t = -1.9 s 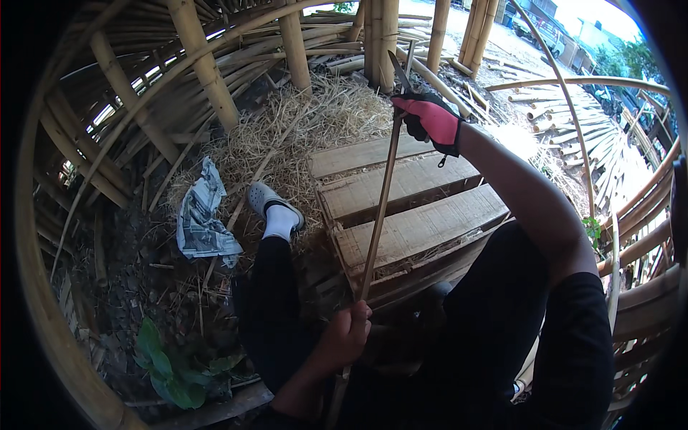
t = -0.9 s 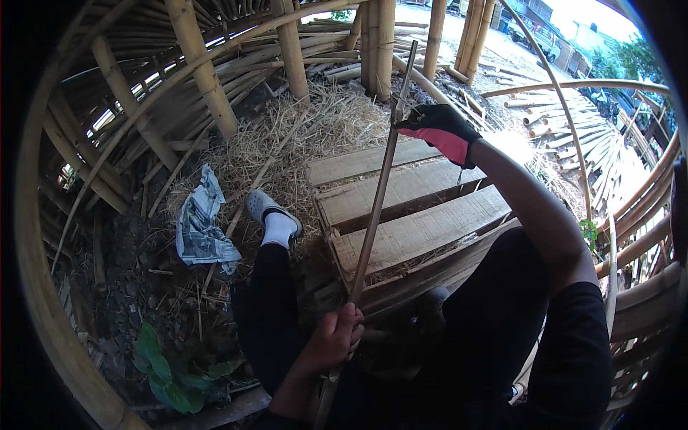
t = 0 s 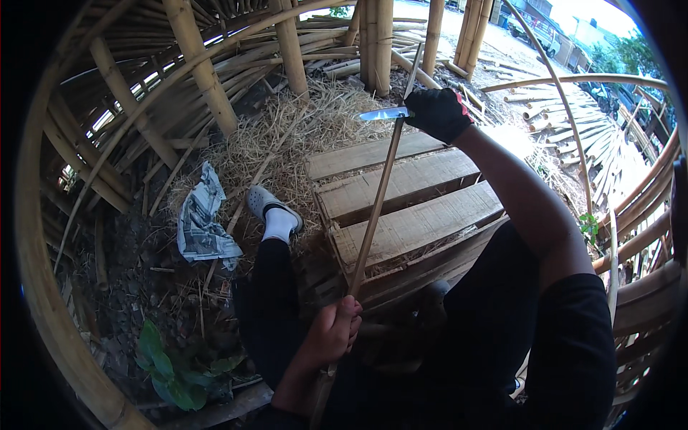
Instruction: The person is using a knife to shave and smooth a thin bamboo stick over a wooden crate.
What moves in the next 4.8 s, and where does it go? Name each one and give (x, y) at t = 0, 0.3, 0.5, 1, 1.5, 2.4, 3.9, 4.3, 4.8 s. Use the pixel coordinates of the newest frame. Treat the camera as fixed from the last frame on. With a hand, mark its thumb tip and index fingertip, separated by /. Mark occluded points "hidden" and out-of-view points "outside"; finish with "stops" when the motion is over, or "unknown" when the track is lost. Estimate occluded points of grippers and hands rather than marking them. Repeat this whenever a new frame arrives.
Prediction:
thin bamboo stick: (370, 231) (385, 231) (388, 226) (375, 224) (339, 224) (341, 226) (320, 228) (351, 215) (348, 215)
knife: (391, 113) (412, 88) (417, 74) (388, 96) (412, 118) (394, 124) (358, 147) (375, 136) (372, 136)
left hand: (350, 291)/(358, 314) (364, 294)/(369, 318) (368, 296)/(371, 321) (348, 299)/(352, 327) (325, 291)/(333, 317) (329, 284)/(337, 308) (309, 282)/(338, 297) (325, 299)/(364, 309) (330, 284)/(355, 295)
right hand: (405, 116)/(408, 103) (421, 102)/(431, 94) (415, 75)/(414, 85) (399, 102)/(403, 97) (424, 126)/(425, 138) (398, 134)/(406, 124) (358, 173)/(372, 102) (357, 153)/(389, 90) (358, 159)/(391, 87)

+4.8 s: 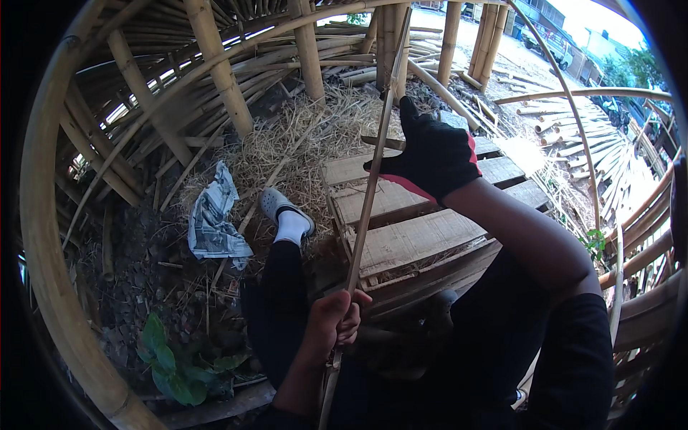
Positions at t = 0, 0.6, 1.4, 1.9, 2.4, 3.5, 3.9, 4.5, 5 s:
thin bamboo stick: (364, 220) (352, 226) (359, 231) (386, 237) (383, 240) stops
knife: (391, 144) (380, 136) (389, 140) (394, 142) (363, 267) (394, 187) (363, 258) (365, 257) (397, 179)
left hand: (344, 287)/(367, 300) (341, 282)/(362, 294) (342, 289)/(364, 299) (356, 293)/(365, 317) (354, 295)/(363, 321) stops
right hand: (376, 167)/(410, 97) (379, 130)/(423, 93) (399, 157)/(403, 151) (412, 158)/(412, 156) (391, 266)/(394, 254) (407, 202)/(419, 195) (390, 244)/(399, 234) (389, 244)/(400, 231) (413, 188)/(423, 186)

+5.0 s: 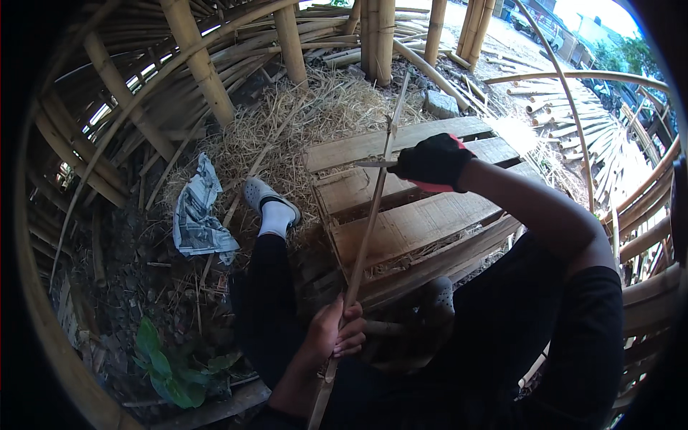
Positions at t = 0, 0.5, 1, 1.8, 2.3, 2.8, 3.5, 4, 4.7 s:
knife: (381, 163) (356, 215) (401, 140) (391, 133) (382, 129) (384, 129) (389, 96) (364, 111) (383, 94)
right hand: (398, 173)/(410, 169) (380, 206)/(391, 197) (412, 151)/(419, 144) (403, 139)/(419, 138) (395, 136)/(407, 135) (393, 141)/(406, 147) (390, 117)/(401, 112) (371, 124)/(383, 120) (376, 111)/(391, 113)

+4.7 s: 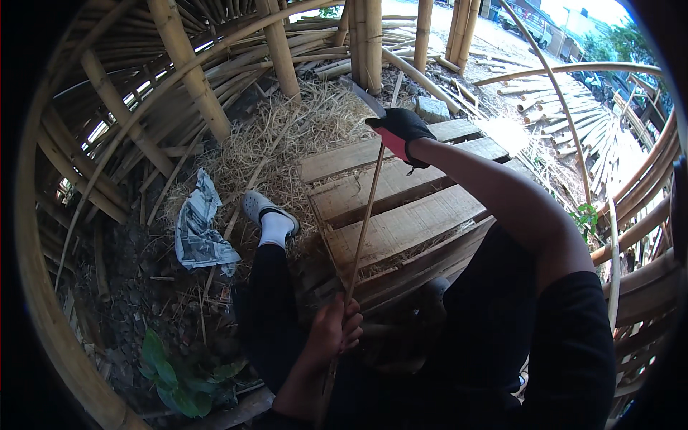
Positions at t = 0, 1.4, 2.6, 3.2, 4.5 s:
thin bamboo stick: (362, 236) (326, 235) (339, 234) (351, 241) (353, 237)
knife: (372, 103) hidden (334, 251) (338, 264) (359, 195)
left hand: (339, 288)/(350, 311) (312, 286)/(325, 305) (318, 290)/(329, 313) (334, 296)/(340, 317) (329, 292)/(341, 317)
right hand: (367, 120)/(381, 121) (390, 162)/(381, 146) (357, 252)/(369, 238) (361, 263)/(374, 251) (375, 201)/(388, 197)

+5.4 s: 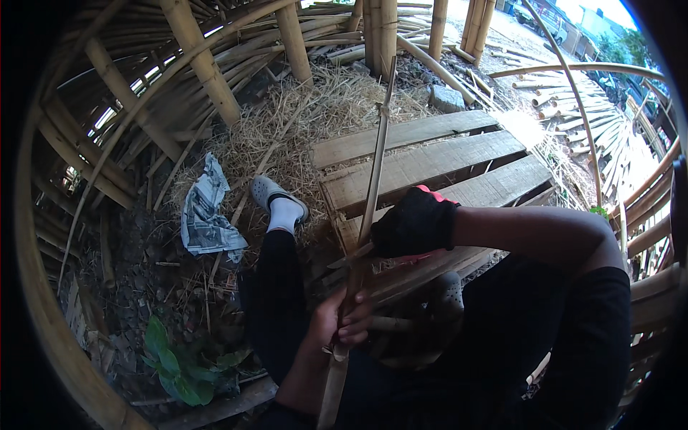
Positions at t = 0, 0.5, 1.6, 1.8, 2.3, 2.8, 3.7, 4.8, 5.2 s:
knife: (356, 256) (364, 233) (357, 262) (358, 243) (355, 264) (352, 259) (347, 245) (357, 213) (360, 209)
left hand: (342, 278)/(355, 296) (347, 282)/(355, 305) (347, 284)/(357, 310) (345, 282)/(356, 308) (344, 282)/(356, 306) (340, 279)/(354, 305) (340, 275)/(347, 297) (340, 267)/(349, 289) (338, 274)/(347, 299)
right hand: (382, 252)/(391, 238) (387, 233)/(402, 221) (384, 264)/(391, 248) (386, 254)/(397, 240) (385, 262)/(384, 249) (374, 257)/(373, 239) (371, 241)/(379, 226) (383, 208)/(394, 196) (382, 211)/(397, 203)

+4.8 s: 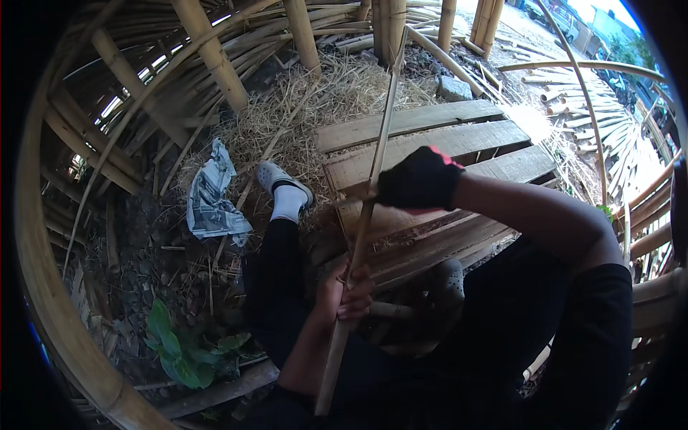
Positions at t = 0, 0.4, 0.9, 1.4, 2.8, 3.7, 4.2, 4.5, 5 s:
thin bamboo stick: (368, 210) (369, 208) (374, 198) (373, 204) (386, 207) (383, 203) (378, 207) stops
knife: (360, 198) (363, 194) (365, 129) (380, 113) (409, 115) (398, 122) (394, 124) (404, 106) (402, 110)
left hand: (343, 251)/(350, 273) (340, 257)/(348, 283) (352, 265)/(364, 291) (357, 263)/(369, 286) (350, 258)/(357, 287) (347, 255)/(357, 283) (344, 256)/(353, 285) stops
right hand: (386, 193)/(398, 182) (385, 196)/(400, 189) (381, 144)/(394, 152) (388, 112)/(408, 133) (416, 118)/(437, 142) (405, 125)/(432, 144) (405, 126)/(430, 145) (411, 110)/(433, 128) (411, 113)/(437, 132)

